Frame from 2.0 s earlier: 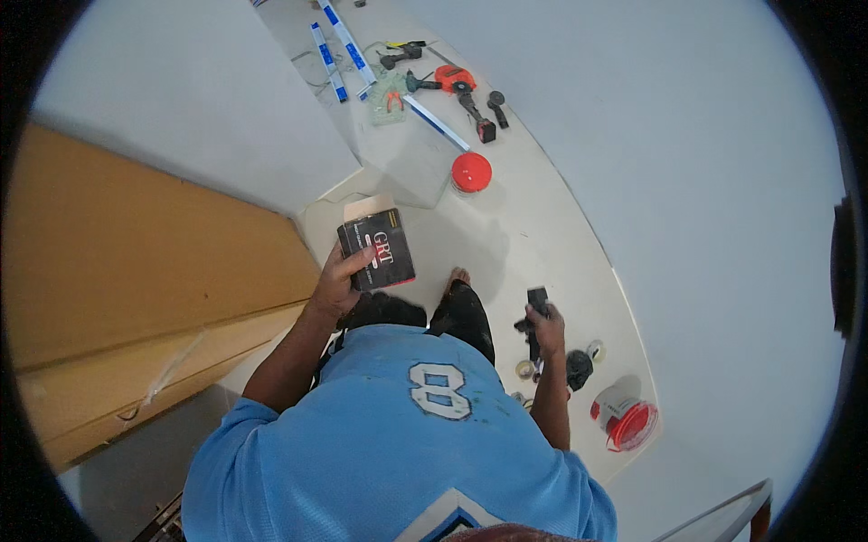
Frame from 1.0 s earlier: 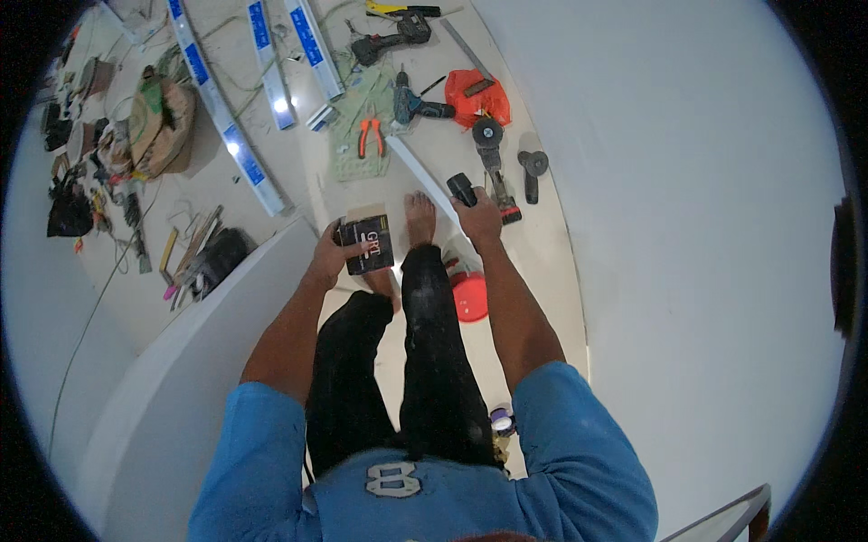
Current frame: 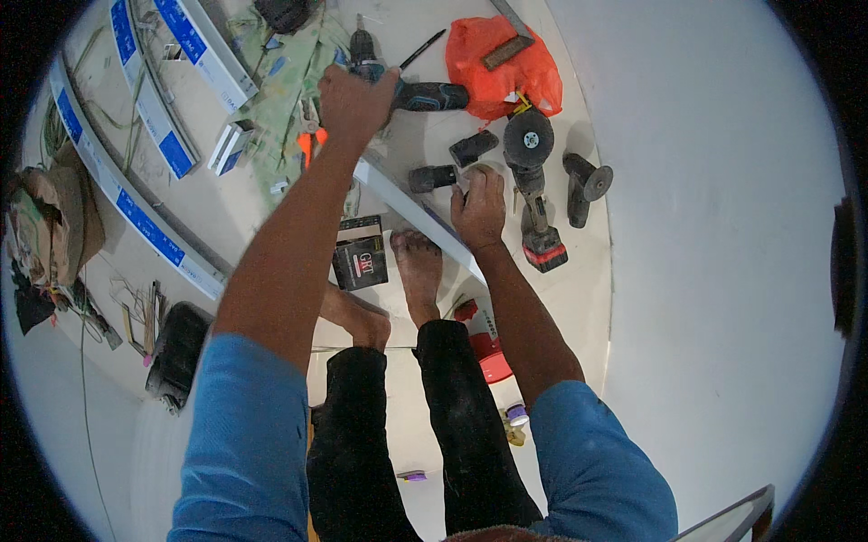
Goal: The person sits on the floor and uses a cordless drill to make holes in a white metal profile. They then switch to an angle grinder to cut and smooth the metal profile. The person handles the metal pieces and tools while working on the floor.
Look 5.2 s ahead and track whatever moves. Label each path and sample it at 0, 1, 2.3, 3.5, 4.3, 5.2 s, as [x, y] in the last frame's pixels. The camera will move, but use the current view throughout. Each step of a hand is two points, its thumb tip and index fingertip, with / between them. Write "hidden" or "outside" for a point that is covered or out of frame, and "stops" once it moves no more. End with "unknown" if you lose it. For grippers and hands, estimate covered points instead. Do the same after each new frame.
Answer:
teal cordless drill: [391, 87] [455, 187] [383, 280] [373, 331] [409, 389] [376, 385]
black drill battery: [468, 180] [494, 205] stops
black drill battery: [458, 96] [500, 234] [461, 352] [432, 385] [463, 487] [585, 163]
left hand: [383, 75]/[335, 69] [356, 141]/[339, 138] [387, 214]/[362, 207] [375, 263]/[358, 251] [424, 308]/[392, 281] [366, 341]/[380, 349]
right hand: [456, 186]/[467, 167] [401, 235]/[423, 228] [421, 327]/[442, 318] [403, 369]/[428, 354] [449, 410]/[479, 383] [570, 149]/[576, 157]

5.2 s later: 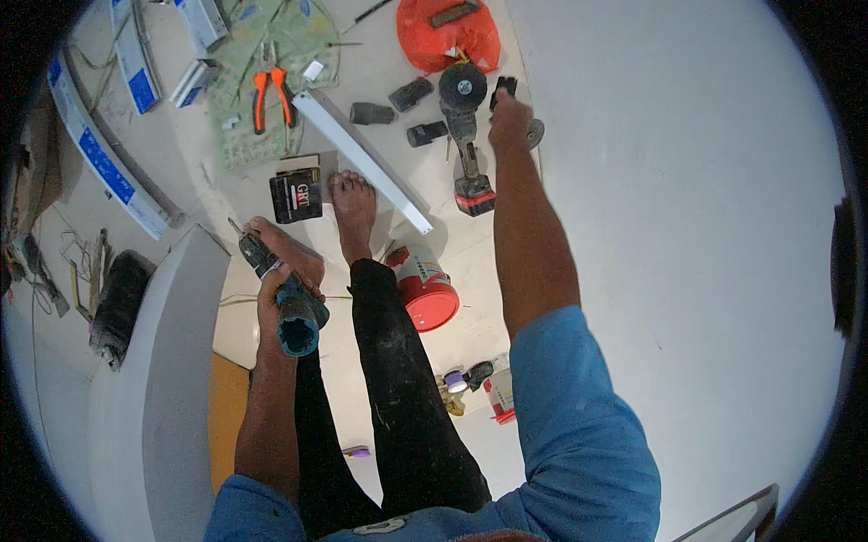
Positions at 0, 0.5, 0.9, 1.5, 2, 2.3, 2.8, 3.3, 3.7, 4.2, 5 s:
teal cordless drill: [289, 298] [273, 274] [267, 254] [263, 231] [266, 231] [272, 230] [295, 232] [311, 231] [353, 221] [360, 219] [385, 184]
black drill battery: [426, 133] [426, 133] [413, 136] [307, 271] [304, 287] [307, 285] [288, 287] [315, 273] hidden hidden hidden
black drill battery: [505, 91] [485, 83] stops
left hand: [283, 264]/[298, 272] [269, 249]/[269, 238] [263, 227]/[259, 224] [256, 207]/[251, 214] [259, 205]/[255, 212] [265, 204]/[259, 212] [296, 199]/[271, 201] [312, 194]/[277, 208] [353, 210]/[320, 197] [354, 219]/[320, 198] [331, 187]/[303, 155]
right hand: [494, 88]/[501, 97] [482, 106]/[493, 110] [413, 143]/[425, 144] [362, 294]/[383, 236] [366, 294]/[363, 250] [379, 297]/[346, 279] [365, 288]/[332, 237] [372, 278]/[358, 221] [383, 246]/[374, 207] [375, 256]/[376, 204] [370, 220]/[387, 153]

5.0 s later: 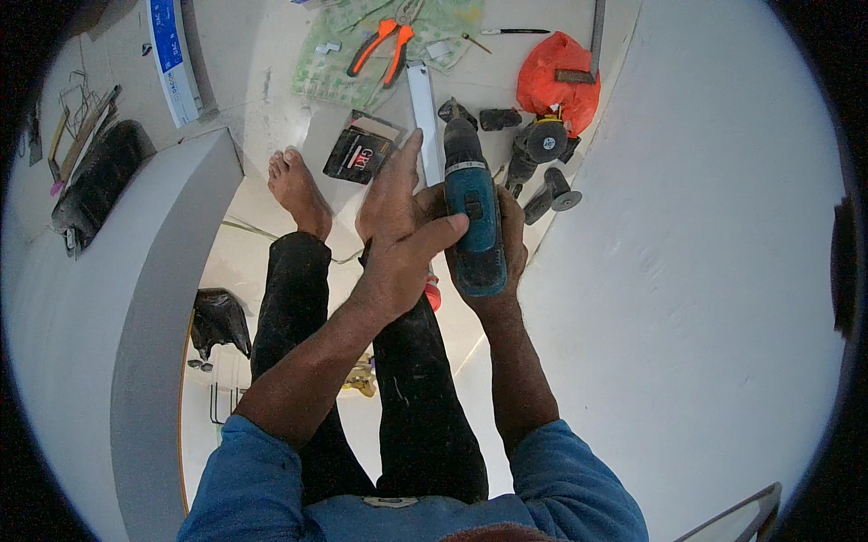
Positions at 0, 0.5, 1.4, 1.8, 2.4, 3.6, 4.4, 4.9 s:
teal cordless drill: [472, 210] [463, 208] [461, 117] [461, 113] [472, 111] [434, 121] [453, 119] [456, 118]
short white metal profile with blue label: [425, 125] [425, 125] [426, 151] [425, 152] [425, 154] [428, 180] [418, 88] [414, 79]
left hand: [458, 210]/[418, 143] [462, 209]/[417, 139] [424, 86]/[425, 69] [426, 86]/[428, 70] [428, 89]/[430, 69] [409, 88]/[409, 71] [397, 94]/[394, 72] [402, 91]/[405, 70]
right hand: [441, 232]/[488, 186] [439, 232]/[485, 187] [461, 161]/[458, 123] [461, 156]/[455, 123] [468, 151]/[467, 115] [428, 154]/[448, 106] [413, 154]/[450, 111] [416, 161]/[450, 111]

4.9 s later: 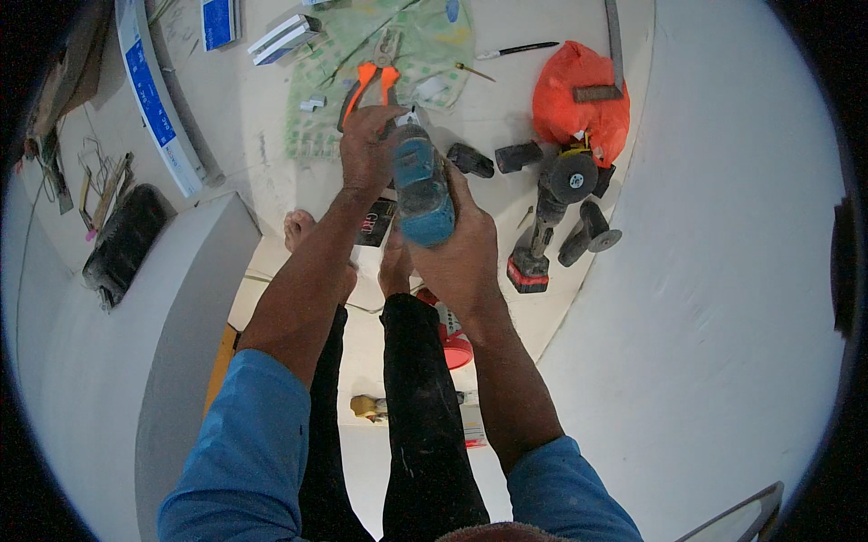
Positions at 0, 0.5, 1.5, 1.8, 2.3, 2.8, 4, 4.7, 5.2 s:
teal cordless drill: [422, 186] [427, 185] [424, 182] [469, 183] [473, 137] [483, 120] [494, 125] stops
short white metal profile with blue label: [411, 119] [419, 149] [436, 208] [434, 197] [432, 195] [429, 239] [442, 347] outside outside
left hand: [402, 134]/[399, 111] [413, 132]/[397, 108] [420, 132]/[418, 111] [424, 137]/[398, 97] [415, 156]/[390, 106] [403, 147]/[388, 75] [400, 351]/[350, 167] [476, 506]/[401, 428] [463, 505]/[392, 479]
right hand: [409, 224]/[444, 159] [417, 212]/[469, 155] [421, 209]/[459, 149] [459, 208]/[500, 151] [489, 161]/[506, 108] [490, 161]/[510, 124] [412, 382]/[443, 306] unknown

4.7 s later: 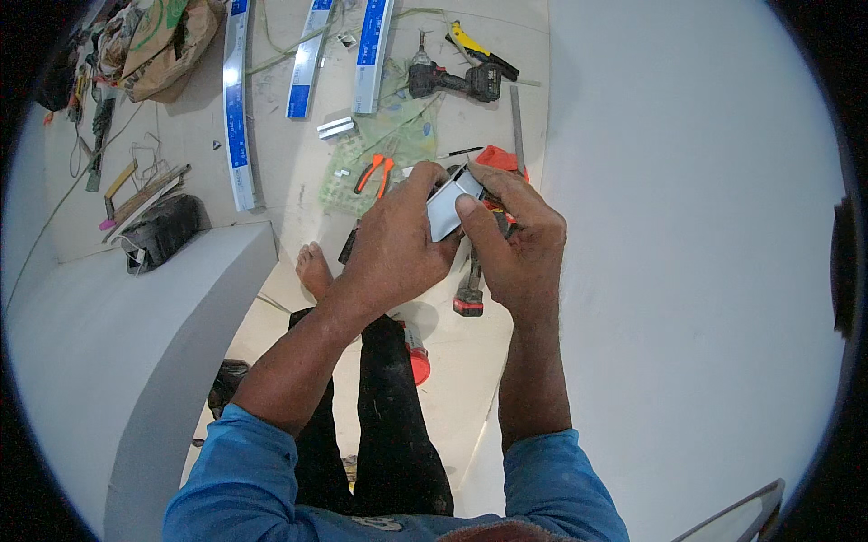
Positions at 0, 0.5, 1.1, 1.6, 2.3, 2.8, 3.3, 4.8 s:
teal cordless drill: [447, 186] [447, 186] [447, 186] [447, 186] [447, 186] [432, 197] [435, 182] [483, 337]
short white metal profile with blue label: [452, 206] [458, 225] [455, 220] [380, 278] [367, 286] [345, 261] [315, 284] [350, 395]
left hand: [455, 234]/[440, 185] [451, 252]/[438, 199] [456, 257]/[434, 199] [411, 260]/[394, 145] [389, 214]/[380, 141] [352, 202]/[336, 157] [307, 232]/[289, 172] [365, 388]/[320, 373]
right hand: [462, 205]/[477, 171] [480, 210]/[478, 187] [503, 220]/[490, 183] [409, 239]/[431, 216] [427, 267]/[441, 261] [440, 234]/[457, 219] [429, 208]/[451, 185] [437, 408]/[470, 400]

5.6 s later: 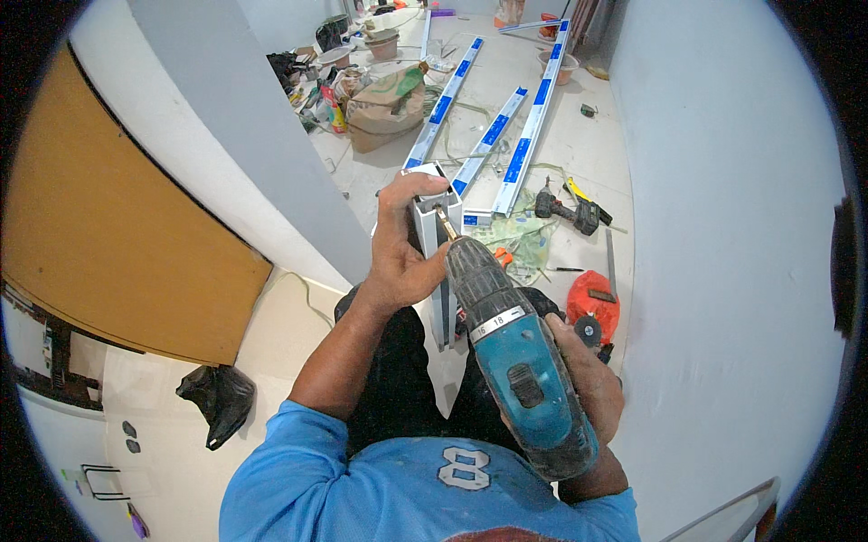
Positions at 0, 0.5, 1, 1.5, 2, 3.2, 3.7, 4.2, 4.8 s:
teal cordless drill: [518, 359] [522, 369] [515, 381] [535, 374] [530, 380] [473, 382] [417, 374] [434, 407] [418, 449]
short white metal profile with blue label: [437, 244] [431, 255] [432, 259] [442, 258] [444, 259] [410, 272] [419, 295] stops
black drill battery: hidden hidden hidden hidden hidden hidden [535, 398] [537, 435] [515, 485]
left hand: [465, 242]/[430, 183] [459, 258]/[424, 205] [463, 267]/[429, 213] [470, 265]/[445, 211] [474, 272]/[446, 216] [427, 289]/[373, 182] [407, 402]/[403, 349] [437, 436]/[452, 385] [424, 462]/[418, 420]
right hand: [509, 386]/[539, 317] [477, 410]/[528, 326] [496, 396]/[527, 331] [501, 398]/[545, 322] [489, 410]/[544, 329] [476, 422]/[557, 332] [457, 402]/[489, 349] [522, 453]/[531, 422] [497, 500]/[514, 471]

